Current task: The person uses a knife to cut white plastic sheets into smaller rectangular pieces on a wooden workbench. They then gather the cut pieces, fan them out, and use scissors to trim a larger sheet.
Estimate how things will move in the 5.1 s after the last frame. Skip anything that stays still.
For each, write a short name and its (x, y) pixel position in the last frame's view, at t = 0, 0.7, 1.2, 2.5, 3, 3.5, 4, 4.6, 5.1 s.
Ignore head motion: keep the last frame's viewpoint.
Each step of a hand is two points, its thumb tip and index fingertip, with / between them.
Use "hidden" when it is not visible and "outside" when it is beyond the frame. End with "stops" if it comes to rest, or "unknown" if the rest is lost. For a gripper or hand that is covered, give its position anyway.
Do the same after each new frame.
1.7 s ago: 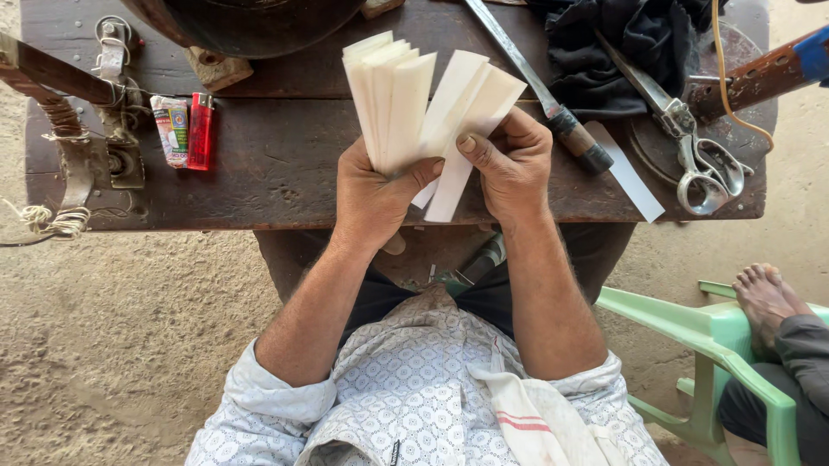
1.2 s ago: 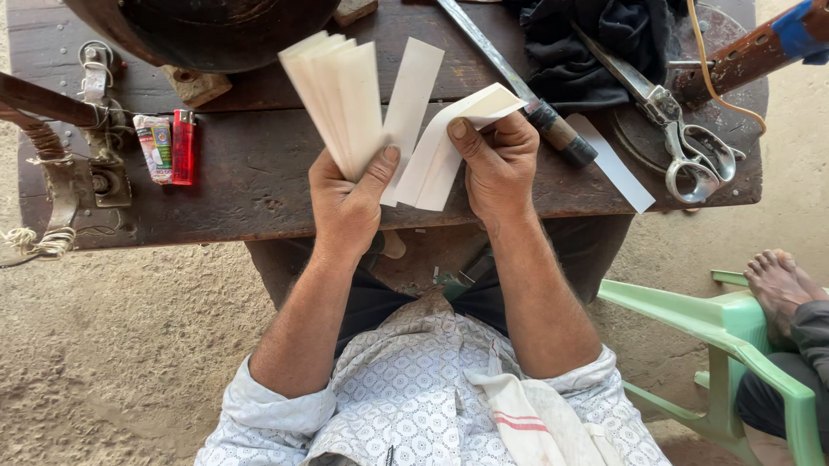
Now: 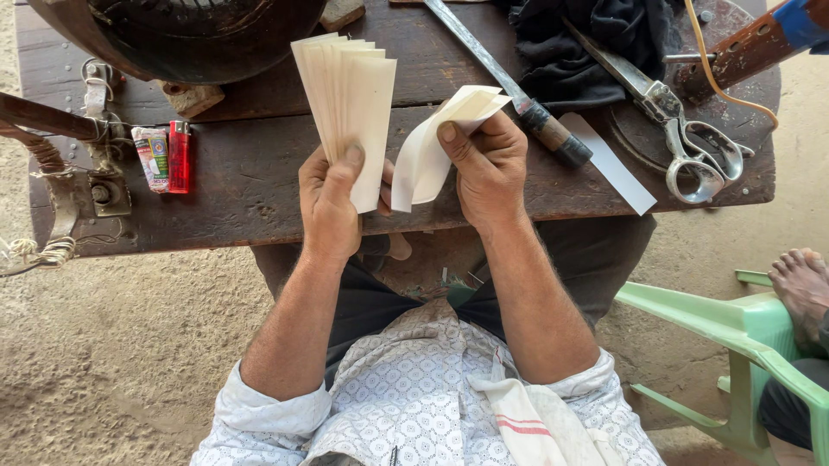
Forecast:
bundle of white plastic strips: (363, 114) (382, 132) (352, 123) (380, 123) (385, 131) (400, 135) (401, 135) (416, 138) (388, 128)
left hand: (360, 149)/(379, 154) (390, 167)/(371, 149) (378, 158)/(374, 149) (369, 150)/(387, 156) (391, 165)/(374, 144) (404, 168)/(384, 147) (384, 162)/(382, 152) (397, 168)/(387, 154) (376, 156)/(375, 146)
right hand: (447, 133)/(448, 120) (441, 154)/(444, 126) (456, 140)/(460, 120) (446, 151)/(449, 129) (448, 152)/(452, 128) (443, 157)/(447, 126) (452, 148)/(456, 125) (453, 151)/(459, 128) (458, 140)/(463, 119)

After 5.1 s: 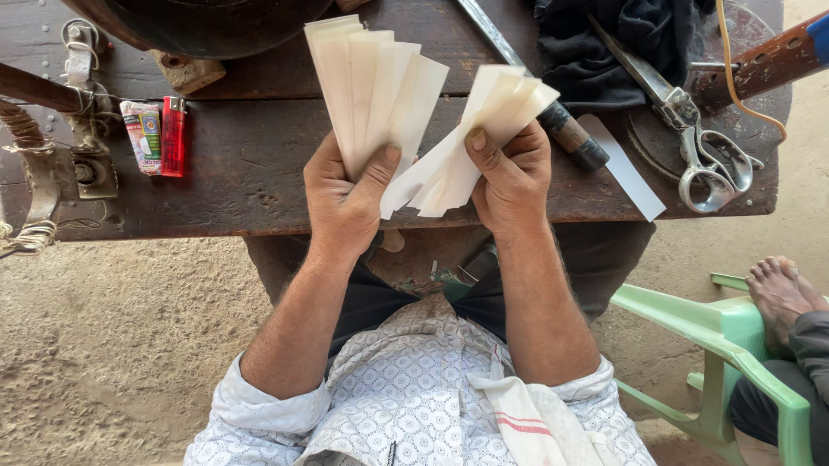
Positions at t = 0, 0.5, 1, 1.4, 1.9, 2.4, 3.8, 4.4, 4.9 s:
bundle of white plastic strips: (404, 119) (434, 148) (435, 137) (422, 124) (427, 131) (423, 131) (446, 147) (450, 134) (461, 149)
left hand: (391, 148)/(388, 137) (405, 160)/(396, 142) (408, 162)/(395, 140) (393, 151)/(385, 130) (407, 165)/(377, 127) (395, 156)/(383, 134) (382, 146)/(395, 139) (421, 168)/(404, 149) (386, 149)/(394, 145)
right hand: (477, 136)/(483, 114) (472, 138)/(473, 125) (467, 145)/(472, 120) (476, 134)/(477, 114) (475, 142)/(476, 122) (474, 140)/(480, 119) (468, 137)/(471, 124) (475, 148)/(479, 131) (498, 134)/(497, 118)

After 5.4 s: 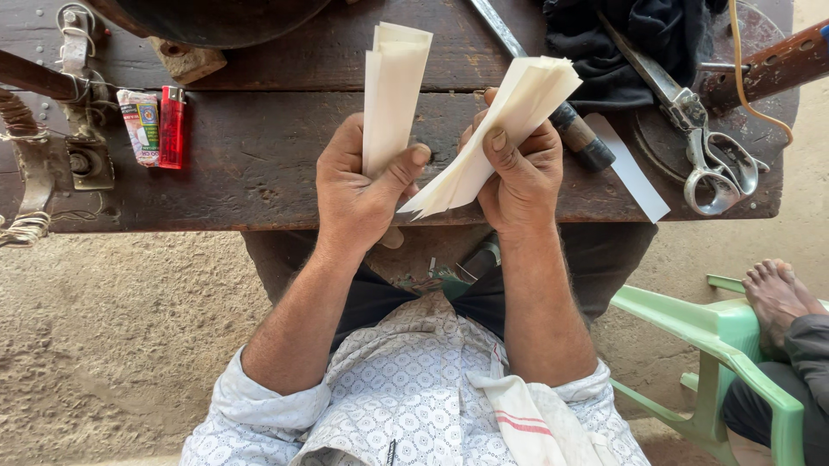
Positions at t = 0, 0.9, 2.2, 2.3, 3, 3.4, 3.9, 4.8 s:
bundle of white plastic strips: (479, 142) (459, 129) (458, 146) (458, 143) (453, 144) (454, 141) (456, 144) (460, 145)
left hand: (415, 152)/(403, 137) (420, 156)/(422, 120) (392, 145)/(399, 128) (400, 149)/(396, 128) (412, 153)/(401, 133) (406, 156)/(391, 130) (411, 154)/(400, 136) (402, 144)/(403, 140)
right hand: (494, 140)/(491, 102) (477, 140)/(487, 122) (481, 139)/(490, 114) (480, 142)/(490, 115) (479, 141)/(485, 120) (478, 140)/(485, 117) (481, 140)/(487, 119) (488, 136)/(492, 116)

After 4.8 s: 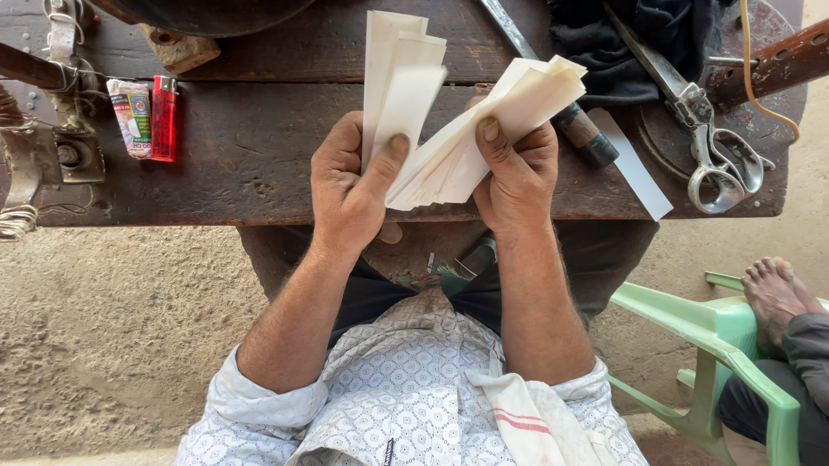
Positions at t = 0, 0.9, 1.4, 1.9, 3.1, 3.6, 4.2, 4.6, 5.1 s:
bundle of white plastic strips: (460, 140) (455, 129) (459, 126) (457, 126) (453, 121) (458, 127) (467, 125) (465, 136) (455, 138)
left hand: (401, 138)/(402, 134) (429, 158)/(403, 124) (428, 156)/(397, 124) (431, 158)/(399, 121) (400, 142)/(371, 111) (418, 150)/(390, 116) (410, 146)/(386, 108) (395, 137)/(391, 110) (419, 158)/(400, 126)
right hand: (489, 130)/(493, 111) (481, 142)/(485, 126) (478, 139)/(482, 122) (467, 141)/(470, 116) (471, 131)/(472, 113) (471, 140)/(476, 118) (477, 142)/(480, 112) (487, 129)/(488, 109) (474, 137)/(475, 118)

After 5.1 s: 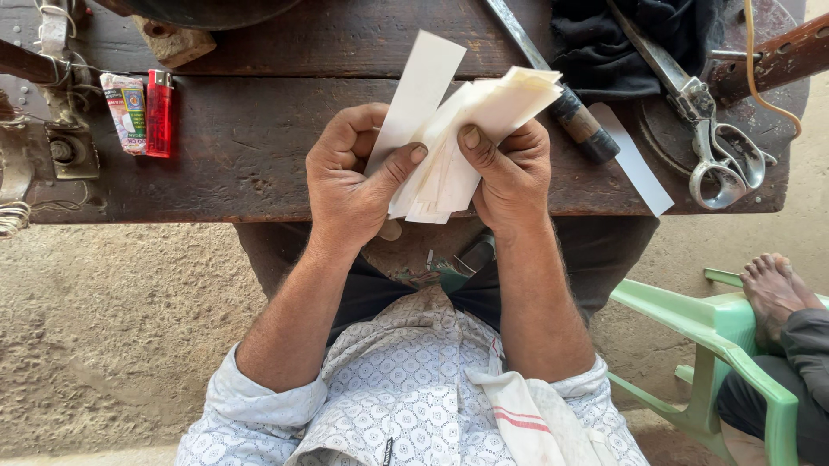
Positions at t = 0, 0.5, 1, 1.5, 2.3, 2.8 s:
bundle of white plastic strips: (453, 132) (453, 118) (345, 116) (375, 133) (374, 90) (374, 100)
left hand: (417, 153)/(398, 120) (444, 180)/(435, 148) (376, 136)/(380, 105) (381, 138)/(369, 107) (358, 140)/(348, 85) (393, 160)/(344, 80)
right hand: (472, 132)/(474, 112) (444, 137)/(447, 106) (331, 174)/(396, 61) (323, 158)/(364, 92) (356, 104)/(377, 24) (379, 112)/(378, 40)

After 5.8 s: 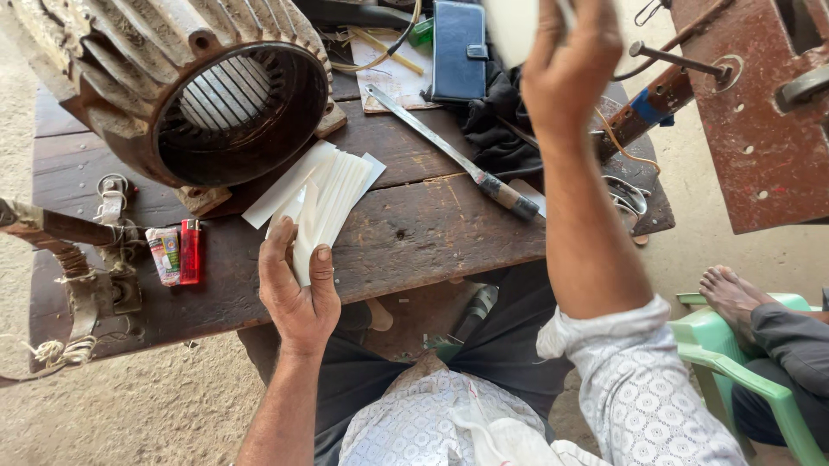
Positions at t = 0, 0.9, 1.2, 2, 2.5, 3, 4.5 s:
bundle of white plastic strips: (319, 194) (339, 202) (339, 202) (339, 202) (339, 202) (339, 202) hidden
large white plastic sheet: (521, 28) (424, 220) (430, 218) (438, 252) (439, 227) (433, 235) (427, 242)
single white plastic strip: hidden (342, 237) (355, 231) (377, 261) (377, 244) (385, 251) hidden
left hand: (326, 251)/(289, 224) (373, 270)/(333, 240) (366, 264)/(339, 231) (388, 268)/(378, 272) (392, 254)/(386, 237) (404, 254)/(390, 248) (420, 229)/(419, 220)
right hand: outside (454, 197)/(462, 176) (470, 201)/(477, 184) (472, 296)/(471, 300) (488, 272)/(489, 266) (440, 317)/(432, 304) (425, 322)/(407, 321)

